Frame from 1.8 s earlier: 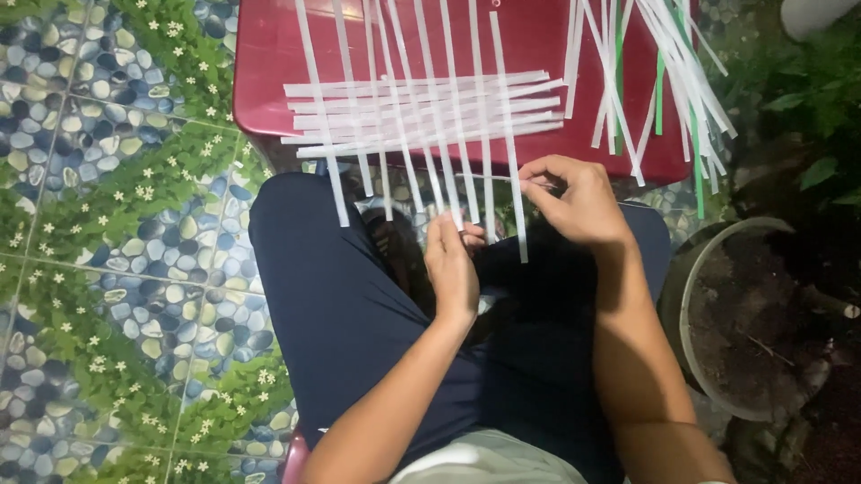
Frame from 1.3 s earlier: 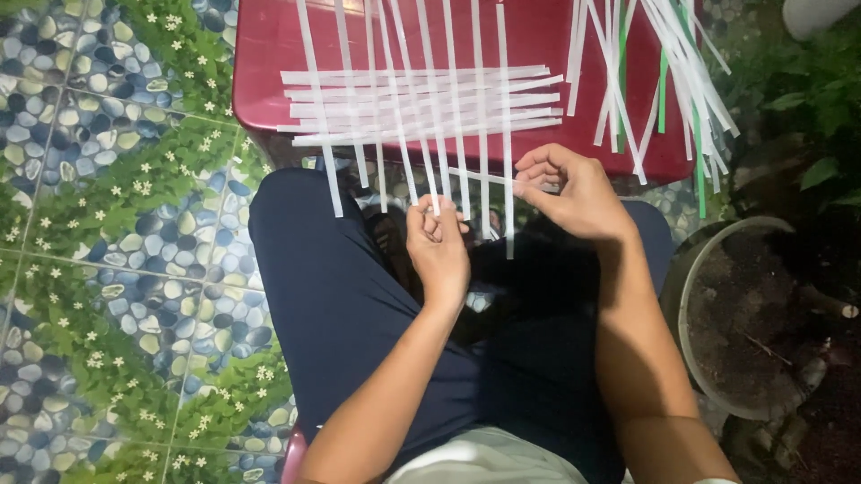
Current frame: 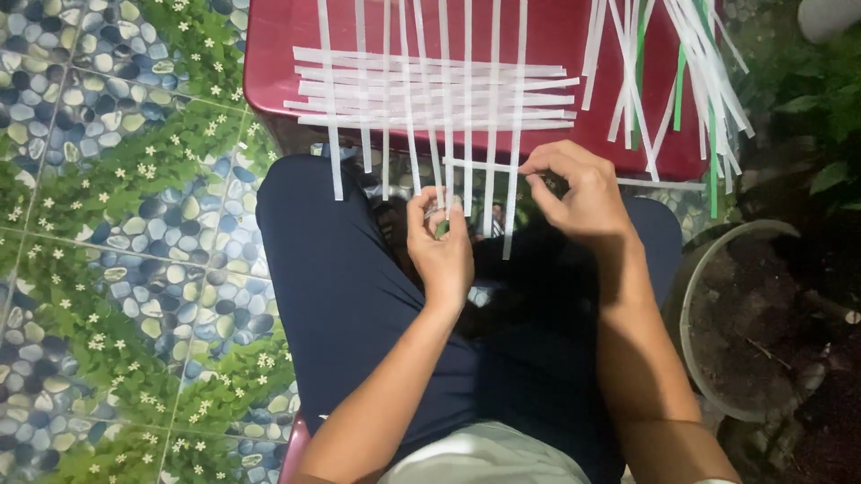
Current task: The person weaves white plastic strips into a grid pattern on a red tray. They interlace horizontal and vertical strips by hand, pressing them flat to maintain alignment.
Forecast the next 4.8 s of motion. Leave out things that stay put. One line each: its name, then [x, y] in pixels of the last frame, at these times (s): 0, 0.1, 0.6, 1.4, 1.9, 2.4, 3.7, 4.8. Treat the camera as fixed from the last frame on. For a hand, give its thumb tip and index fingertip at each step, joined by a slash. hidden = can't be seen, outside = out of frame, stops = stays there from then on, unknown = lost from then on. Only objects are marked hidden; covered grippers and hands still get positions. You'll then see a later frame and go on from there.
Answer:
white plastic strip: [572, 175] [570, 173] [539, 172] [534, 170] [527, 171] [520, 171] [504, 168] [511, 159]
woven grid of white strips: [430, 94] [429, 95] [424, 89] [424, 88] [425, 89] [423, 88] [415, 83] [424, 80]
left hand: [445, 205]/[433, 192] [444, 212]/[448, 201] [442, 211]/[448, 205] [425, 221]/[413, 214] [415, 182]/[380, 180] [409, 185]/[394, 187] [392, 179]/[391, 185] [423, 182]/[387, 187]
right hand: [527, 180]/[522, 176] [526, 178]/[521, 175] [512, 174]/[516, 165] [529, 174]/[526, 167] [525, 175]/[520, 168] [517, 178]/[513, 169] [502, 175]/[501, 163] [514, 164]/[515, 147]

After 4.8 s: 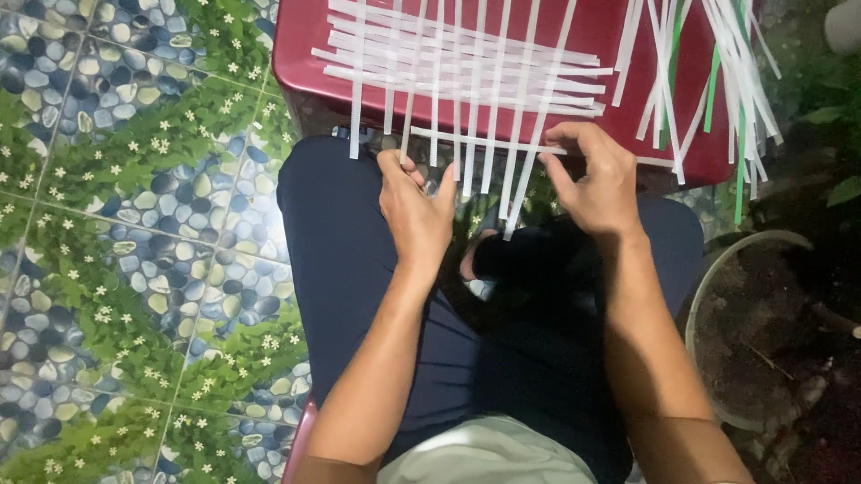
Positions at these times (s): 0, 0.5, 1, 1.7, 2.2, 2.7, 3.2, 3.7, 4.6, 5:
white plastic strip: [541, 149] [537, 148] [534, 147] [523, 148] [523, 146] [522, 147] [518, 144] [510, 142] [478, 138] [480, 135]
woven grid of white strips: [460, 62] [465, 64] [462, 63] [463, 62] [465, 60] [464, 61] [461, 60] [459, 61] [442, 66] [440, 62]
left hand: [449, 167]/[413, 171] [440, 153]/[419, 170] [432, 162]/[417, 172] [402, 147]/[412, 168] [364, 128]/[416, 152] [386, 130]/[427, 157] [383, 132]/[423, 161] [383, 132]/[425, 165] [253, 112]/[270, 136] [310, 104]/[314, 139]

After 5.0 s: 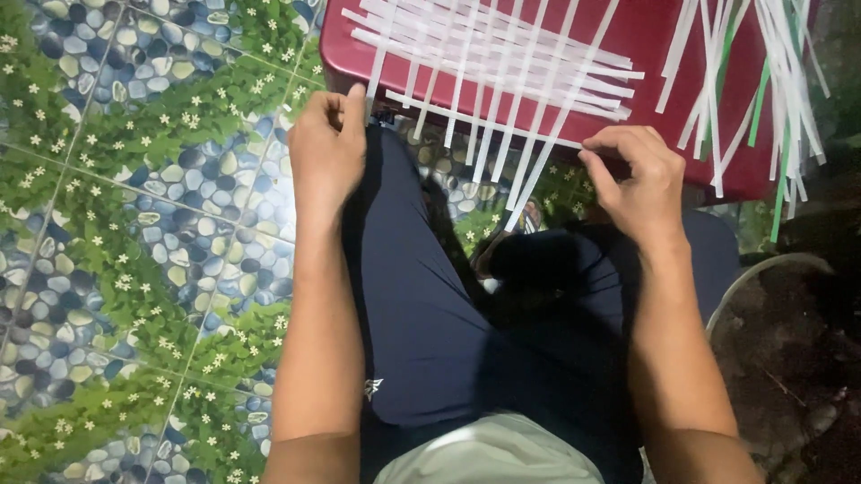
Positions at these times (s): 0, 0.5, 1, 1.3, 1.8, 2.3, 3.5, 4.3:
white plastic strip: [519, 132] [524, 132] [513, 130] [503, 122] [496, 115] [503, 92] [490, 81] [483, 77]
woven grid of white strips: [488, 54] [492, 55] [488, 53] [489, 53] [488, 21] stops
left hand: [355, 87]/[355, 123] [392, 91]/[360, 127] [383, 91]/[365, 135] [380, 99]/[386, 115] [380, 76]/[337, 73] [551, 115]/[429, 72] [530, 115]/[438, 67] [530, 119]/[439, 69]
right hand: [583, 149]/[588, 147] [588, 148]/[587, 149] [576, 146]/[583, 145] [567, 139]/[574, 142] [561, 132]/[569, 136] [573, 109]/[573, 110] [575, 98]/[588, 99] [499, 107]/[514, 3]

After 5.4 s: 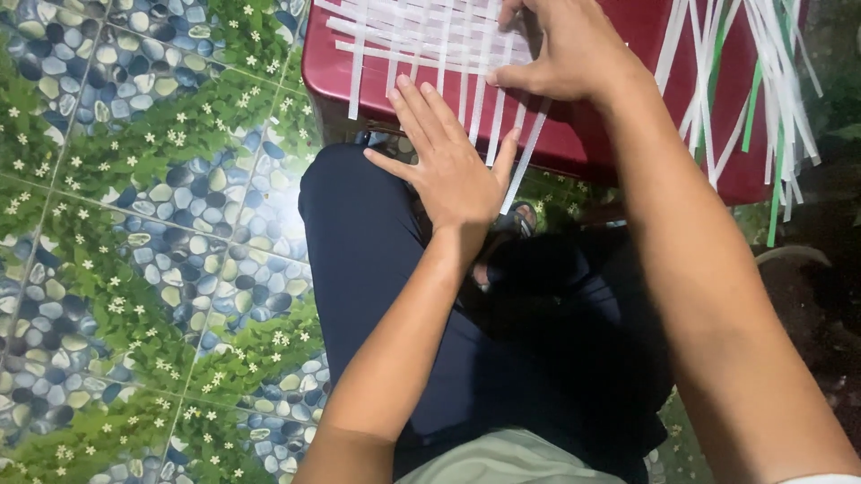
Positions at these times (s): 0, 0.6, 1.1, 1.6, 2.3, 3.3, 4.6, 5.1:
left hand: [515, 128]/[422, 82] [516, 129]/[422, 84] [518, 128]/[423, 82] [502, 45]/outside [531, 44]/outside [528, 38]/outside [433, 30]/outside outside
right hand: [497, 82]/[511, 28] [496, 84]/outside [550, 100]/[562, 10] [552, 117]/[587, 8] [547, 113]/outside [528, 101]/outside [502, 87]/outside [451, 104]/outside

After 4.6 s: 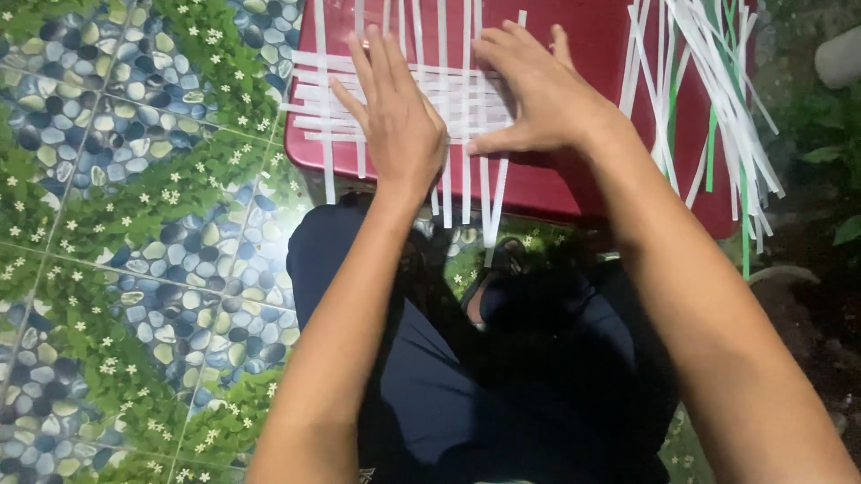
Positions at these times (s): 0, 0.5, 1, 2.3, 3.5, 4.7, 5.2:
left hand: [404, 106]/[385, 30] [370, 38]/outside [393, 68]/[398, 23] stops
right hand: [470, 156]/[472, 42] [424, 173]/[412, 50] [421, 174]/[414, 51] [441, 163]/[443, 55] [486, 157]/[483, 52] [513, 166]/[522, 55] [505, 163]/[504, 54]

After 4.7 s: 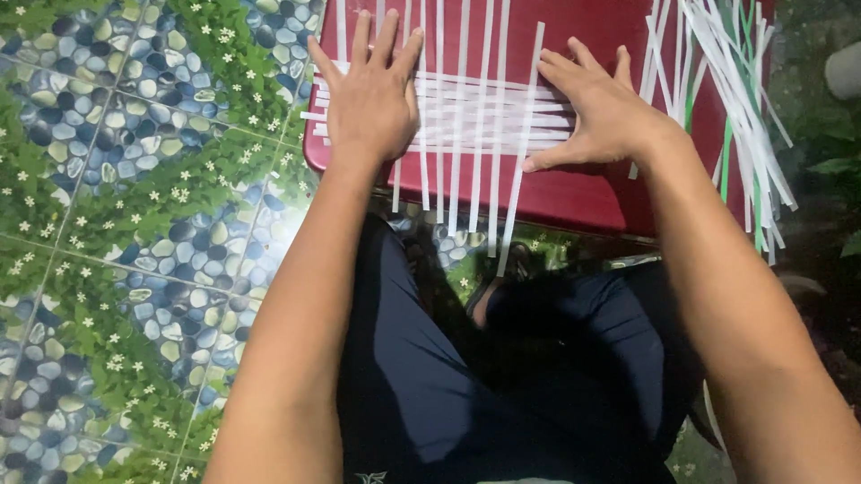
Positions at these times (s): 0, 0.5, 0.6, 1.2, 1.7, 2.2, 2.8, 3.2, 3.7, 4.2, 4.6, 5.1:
left hand: [412, 77]/[421, 29] [410, 77]/[421, 28] [410, 76]/[420, 30] [411, 77]/[422, 28] [410, 77]/[423, 29] [411, 77]/[424, 28] [414, 79]/[425, 27] [411, 79]/[423, 31] [421, 91]/[431, 39] [428, 109]/[441, 57] stops
right hand: [528, 172]/[540, 61] [521, 169]/[522, 59] [521, 171]/[521, 60] [515, 161]/[535, 62] [535, 173]/[531, 58] [512, 131]/[553, 42] [528, 178]/[541, 66] [503, 162]/[515, 76] [509, 168]/[523, 91] [514, 167]/[532, 98] [533, 228]/[539, 127] [529, 173]/[535, 106]

